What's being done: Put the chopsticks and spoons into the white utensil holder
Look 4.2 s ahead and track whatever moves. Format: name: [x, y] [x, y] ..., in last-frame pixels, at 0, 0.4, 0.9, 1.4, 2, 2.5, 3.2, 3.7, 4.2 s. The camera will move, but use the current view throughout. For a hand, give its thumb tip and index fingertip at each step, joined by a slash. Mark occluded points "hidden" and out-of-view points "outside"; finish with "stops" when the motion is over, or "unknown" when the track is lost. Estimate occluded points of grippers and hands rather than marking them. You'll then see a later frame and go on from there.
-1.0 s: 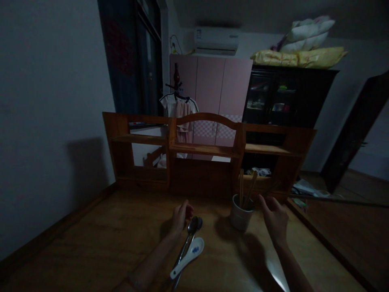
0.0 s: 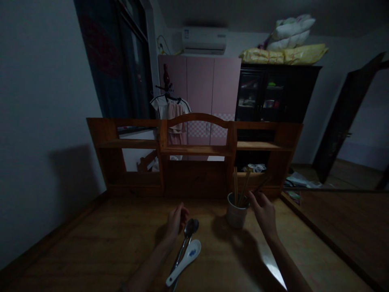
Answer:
long thin metal spoon: [185, 251] [185, 251] [185, 251] [186, 250] [185, 250] [189, 249] [197, 234] [194, 222] hidden
right hand: [250, 194]/[250, 197] [250, 194]/[252, 201] [262, 193]/[268, 191] [248, 212]/[259, 202] [206, 224]/[204, 221] [205, 222]/[204, 223] [217, 210]/[214, 212] [216, 212]/[212, 218] [213, 215]/[213, 217]

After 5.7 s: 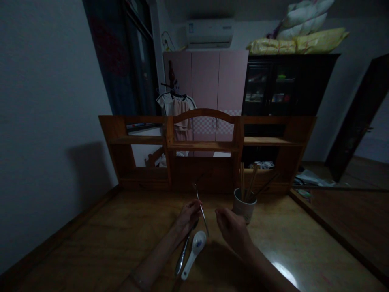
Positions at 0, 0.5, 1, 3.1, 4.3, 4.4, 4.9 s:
long thin metal spoon: [201, 209] [208, 208] [206, 215] [240, 195] [237, 197] stops
wide metal spoon: [184, 248] [184, 248] [184, 248] [184, 248] [184, 248] [186, 244] [209, 193]
left hand: [201, 204]/[200, 204] [205, 208]/[208, 204] [207, 213]/[207, 213] unknown

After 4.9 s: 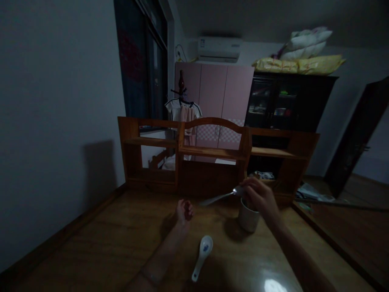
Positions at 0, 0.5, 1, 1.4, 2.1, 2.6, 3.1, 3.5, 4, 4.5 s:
white ceramic spoon: [202, 255] [202, 255] [202, 255] [202, 255] [202, 255] [202, 257] [212, 256] [223, 243] [237, 218] [257, 195]
wide metal spoon: [224, 196] [267, 201] [260, 209] stops
right hand: [245, 187]/[242, 186] [282, 189]/[283, 191] [265, 198]/[265, 201] [259, 198]/[261, 206] [253, 204]/[250, 207] [213, 237]/[210, 237] [212, 228]/[211, 227] [224, 234]/[216, 220] [241, 207]/[240, 201] [261, 185]/[261, 182]

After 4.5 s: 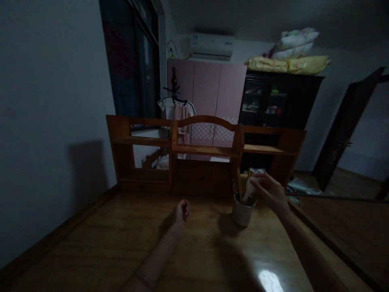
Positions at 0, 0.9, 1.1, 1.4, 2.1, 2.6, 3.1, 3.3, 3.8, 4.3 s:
white ceramic spoon: [249, 191] [242, 200] [241, 200] [242, 202] [242, 203] [242, 203] [242, 203] [242, 203] [242, 203] [233, 205]
long thin metal spoon: [236, 199] [236, 199] [236, 199] [236, 199] [236, 199] [236, 199] [236, 199] [236, 199] [236, 199] [227, 200]
white utensil holder: [243, 211] [243, 211] [243, 211] [243, 211] [243, 211] [243, 211] [243, 211] [243, 211] [243, 210] [235, 216]
left hand: [187, 202]/[187, 205] [187, 202]/[187, 205] [187, 202]/[187, 205] [187, 202]/[187, 205] [188, 202]/[187, 205] [188, 203]/[187, 205] [190, 204]/[189, 207] [190, 204]/[190, 207] [197, 205]/[198, 210] [208, 208]/[209, 208]
right hand: [252, 181]/[253, 178] [242, 194]/[241, 192] [242, 196]/[240, 195] [242, 200]/[240, 198] [243, 186]/[243, 189] [297, 179]/[292, 175] unknown

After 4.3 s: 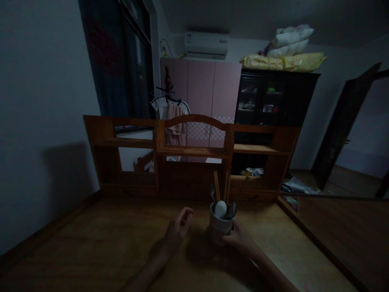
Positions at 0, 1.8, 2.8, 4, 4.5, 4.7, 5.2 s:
white ceramic spoon: [221, 212] hidden [197, 230] [196, 228] [193, 228] [192, 228] [190, 224]
long thin metal spoon: [215, 205] hidden [189, 229] [187, 226] [183, 225] [182, 223] [178, 221]
wide metal spoon: [230, 214] hidden hidden [191, 225] [187, 224] [186, 222] [183, 219]
white utensil holder: [221, 224] hidden [210, 239] [211, 246] [212, 247] [212, 248] [216, 247]
bunch of wooden chopsticks: [222, 195] hidden [183, 213] [181, 213] [178, 216] stops
left hand: [192, 216]/[193, 215] [203, 228]/[205, 213] [195, 216]/[202, 210] [195, 216]/[198, 224] [190, 214]/[188, 230] [187, 211]/[187, 226] unknown

